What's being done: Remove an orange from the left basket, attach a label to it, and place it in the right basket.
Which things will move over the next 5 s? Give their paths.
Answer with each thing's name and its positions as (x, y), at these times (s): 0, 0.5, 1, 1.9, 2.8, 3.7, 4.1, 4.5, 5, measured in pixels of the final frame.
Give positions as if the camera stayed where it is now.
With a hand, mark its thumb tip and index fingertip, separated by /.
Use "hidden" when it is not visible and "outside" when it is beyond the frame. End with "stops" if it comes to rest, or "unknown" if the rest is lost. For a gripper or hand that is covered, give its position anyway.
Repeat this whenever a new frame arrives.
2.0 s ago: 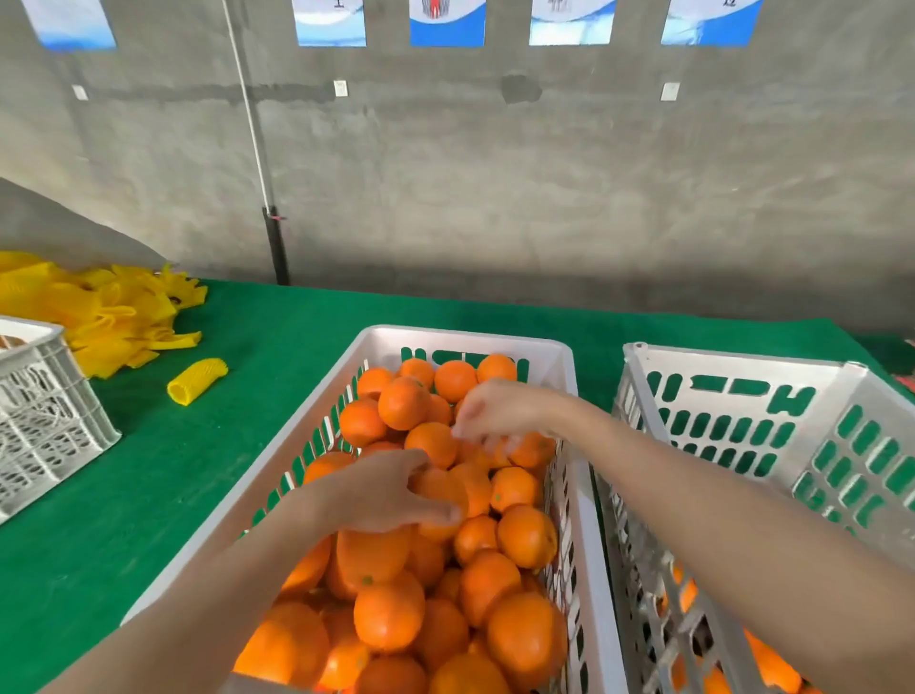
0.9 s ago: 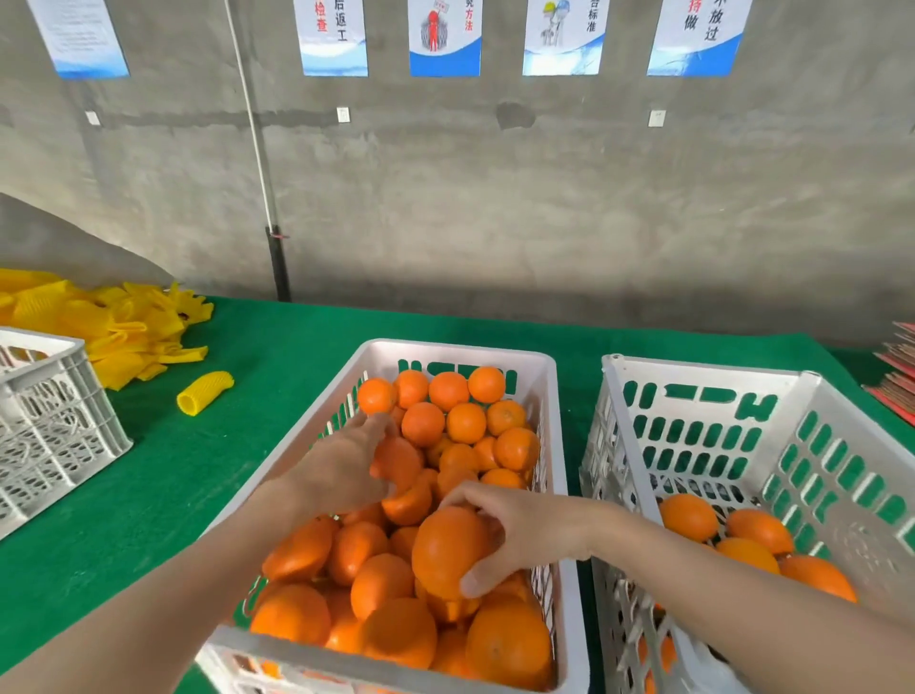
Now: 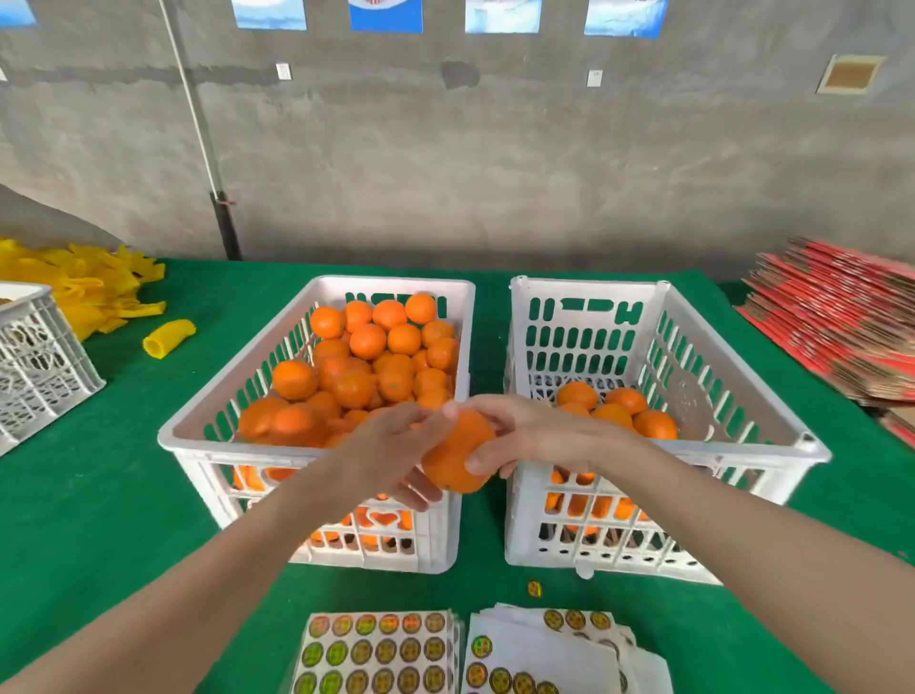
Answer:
orange: (457, 449) (461, 575) (489, 610) (482, 605) (504, 547) (504, 537) (563, 341) (552, 390) (554, 393)
white sheet of round stickers: (540, 661) outside outside outside outside stops
round holographic sticker: (482, 647) (482, 647) (498, 634) (529, 609) (536, 566) (518, 558) (591, 349) hidden hidden
left hand: (464, 411)/(457, 429) (498, 613)/(462, 557) (498, 612)/(491, 584) (493, 590)/(491, 580) (517, 561)/(523, 511) (507, 538)/(514, 492) (443, 362)/(461, 359) (402, 413)/(414, 395) (438, 446)/(419, 442)
right hand: (456, 462)/(440, 434) (526, 642)/(552, 664) (519, 610)/(527, 601) (533, 600)/(530, 613) (531, 545)/(534, 559) (499, 553)/(509, 476) (526, 377)/(570, 303) (550, 412)/(558, 371) unknown

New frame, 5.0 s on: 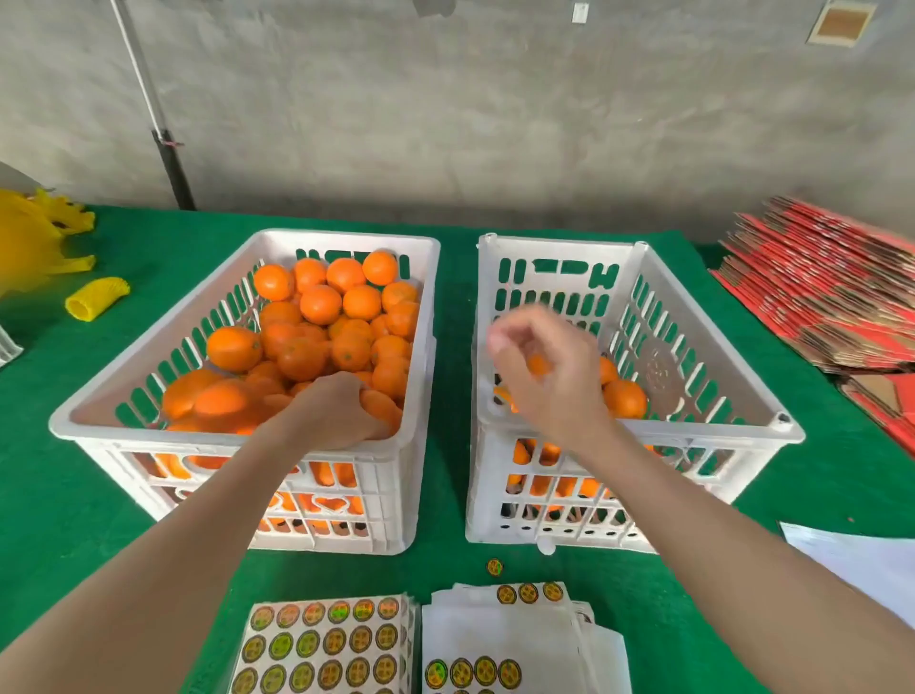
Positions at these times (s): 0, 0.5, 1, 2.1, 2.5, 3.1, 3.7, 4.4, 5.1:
orange: (375, 415) (404, 475) (435, 583) (442, 571) (450, 524) (448, 501) (447, 500) (533, 314) (587, 408)
white sheet of round stickers: (503, 655) (507, 676) (519, 634) (499, 639) stops
round holographic sticker: (436, 673) (436, 673) hidden (509, 526) (506, 479) (476, 514) (469, 512) (550, 312) (581, 416)
left hand: (389, 417)/(369, 412) (438, 498)/(412, 413) (442, 559)/(443, 538) (472, 631)/(459, 517) (467, 568)/(476, 478) (448, 482)/(465, 438) (445, 477)/(456, 437) (412, 339)/(421, 331) (369, 388)/(384, 365)

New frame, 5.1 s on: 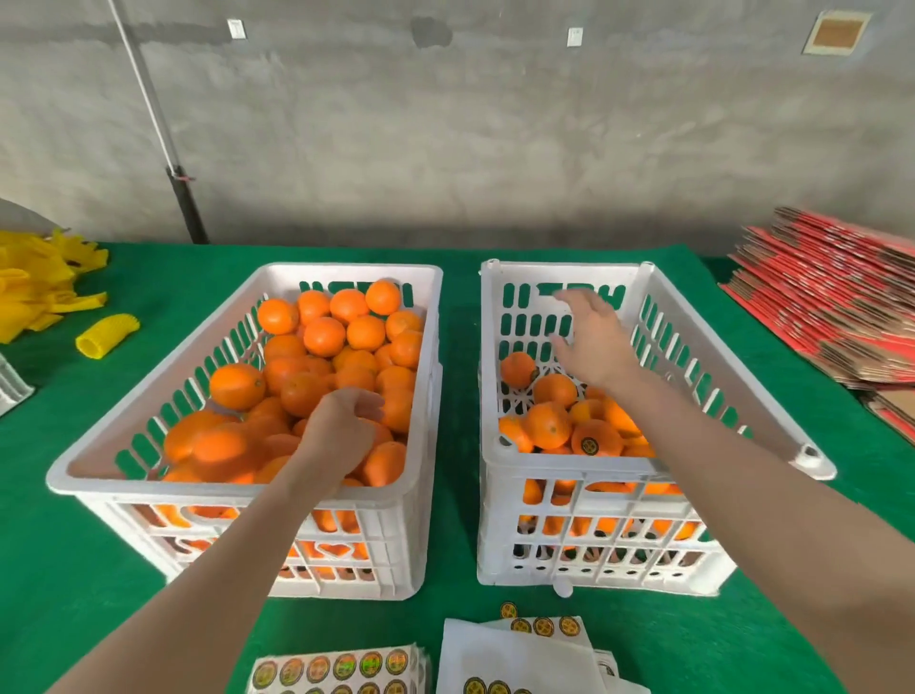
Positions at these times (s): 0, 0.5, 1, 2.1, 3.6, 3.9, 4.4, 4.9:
orange: (383, 464) (378, 432) (373, 400) (450, 629) (465, 588) (460, 591) (495, 446) (588, 364)
white sheet of round stickers: (518, 664) (518, 664) outside outside outside stops
round holographic sticker: outside outside outside (488, 667) (487, 590) (481, 599) (514, 451) hidden
right hand: (552, 337)/(555, 292) (438, 492)/(425, 491) (526, 644)/(535, 651) (480, 663)/(478, 646) (486, 571)/(491, 578) (471, 583)/(494, 499) (456, 484)/(496, 370) (587, 381)/(588, 343)

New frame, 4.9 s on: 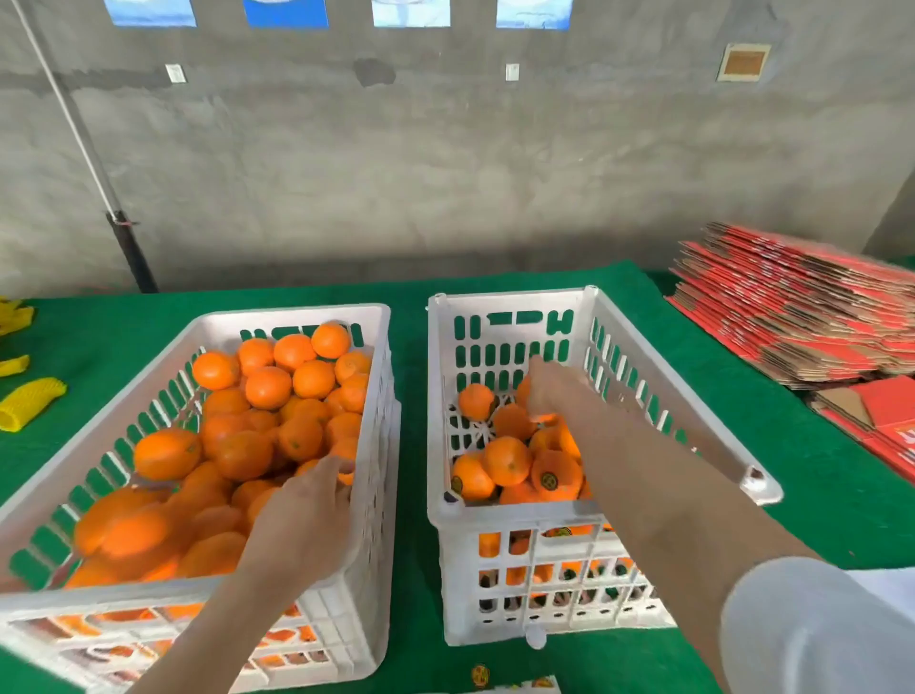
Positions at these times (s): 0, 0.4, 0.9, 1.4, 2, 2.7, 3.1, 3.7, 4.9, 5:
orange: (538, 395) (527, 418) hidden hidden hidden hidden hidden hidden hidden hidden
orange: (142, 537) (142, 537) (147, 516) (152, 496) outside outside outside outside (300, 649) (285, 643)
round holographic sticker: hidden hidden hidden hidden hidden hidden hidden outside (374, 676) (365, 660)
left hand: (345, 470)/(353, 464) (351, 466)/(356, 448) (233, 505)/(203, 493) (202, 497)/(166, 480) (389, 685)/(365, 629) outside outside/(392, 651) outside/(402, 647) outside/(374, 502) (292, 663)/(364, 492)
right hand: (540, 410)/(539, 371) (486, 335)/(499, 297) (317, 498)/(314, 486) (322, 496)/(320, 497) outside/(462, 663) (445, 669)/(448, 682) (463, 665)/(455, 653) outside/(434, 693) (432, 565)/(433, 587) (430, 545)/(431, 561)

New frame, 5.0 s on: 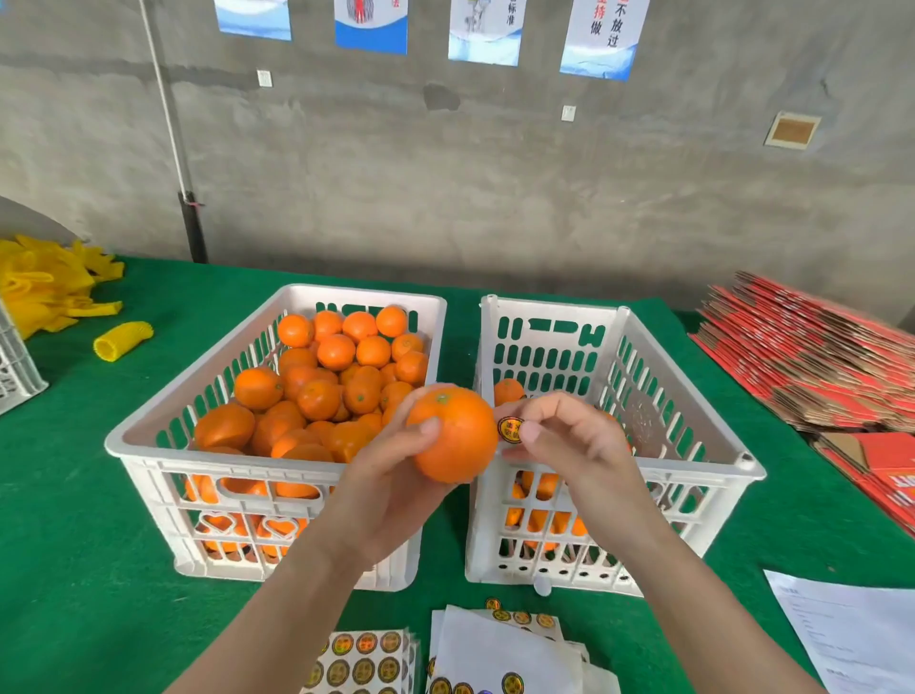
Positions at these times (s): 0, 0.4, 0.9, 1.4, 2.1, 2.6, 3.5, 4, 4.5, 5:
orange: (450, 434) (448, 413) (455, 427) (446, 433) (567, 405) hidden hidden hidden hidden hidden
orange: hidden hidden hidden hidden hidden (381, 441) (337, 363) (434, 555) (441, 599) (438, 586)
white sheet of round stickers: (508, 660) (508, 660) (508, 660) (508, 660) (508, 660) (508, 660) (508, 660) outside outside (492, 661)
round holographic sticker: (510, 429) (485, 440) (472, 436) (459, 447) hidden hidden hidden hidden hidden hidden
round holographic sticker: (512, 684) (512, 684) (512, 684) (512, 684) (512, 684) (512, 684) (512, 684) (512, 684) (514, 669) (497, 618)
left hand: (456, 442)/(474, 387) (449, 381)/(467, 367) (457, 388)/(477, 384) (442, 388)/(460, 390) (416, 415)/(406, 384) (378, 412)/(385, 390) (365, 364)/(322, 343) (471, 568)/(438, 538) (454, 601)/(453, 582) (459, 586)/(466, 582)
right hand: (514, 428)/(514, 438) (491, 431)/(492, 439) (472, 425)/(481, 431) (411, 475)/(432, 387) (555, 406)/(566, 396) (502, 338)/(503, 316) (451, 504)/(448, 513) (479, 640)/(511, 636) (472, 601)/(485, 611) (500, 588)/(504, 595)

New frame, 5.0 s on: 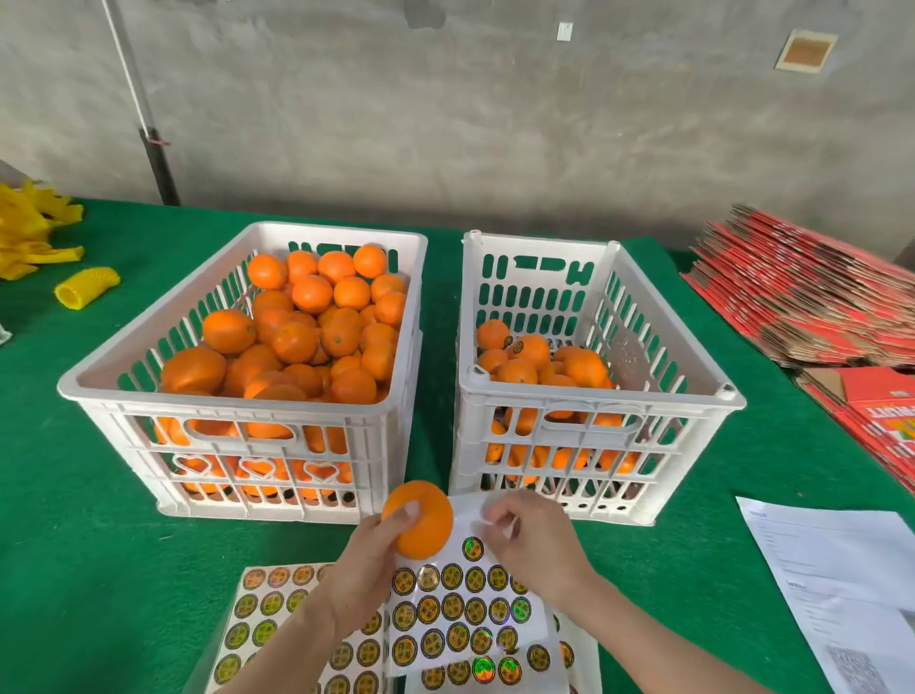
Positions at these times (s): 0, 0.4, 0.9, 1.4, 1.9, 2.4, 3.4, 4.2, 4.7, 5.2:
orange: (416, 519) (414, 511) (428, 541) (450, 464) (448, 404) (436, 382) (443, 287) (517, 319) (543, 330) (543, 330)
orange: hidden hidden hidden hidden hidden hidden hidden (273, 385) (248, 382) (433, 470)
white sheet of round stickers: (469, 587) (455, 587) (474, 603) (486, 583) (486, 583) (486, 583) (486, 583) (486, 583) (486, 605) (489, 607)
round holographic sticker: (473, 548) (471, 546) (488, 525) (510, 447) (496, 413) (465, 412) (471, 317) hidden hidden hidden
left hand: (433, 519)/(446, 516) (423, 509)/(445, 509) (452, 550)/(438, 519) (477, 520)/(460, 419) (455, 401)/(464, 353) (454, 383)/(451, 340) (339, 283)/(370, 289) (286, 366)/(288, 345) (292, 372)/(270, 375) (467, 502)/(445, 442)
right hand: (478, 521)/(483, 527) (464, 532)/(471, 548) (494, 525)/(492, 536) (511, 445)/(503, 458) (490, 409)/(495, 420) (462, 404)/(476, 409) (427, 338)/(426, 266) (518, 269)/(529, 238) (446, 532)/(434, 538) (436, 555)/(453, 515)

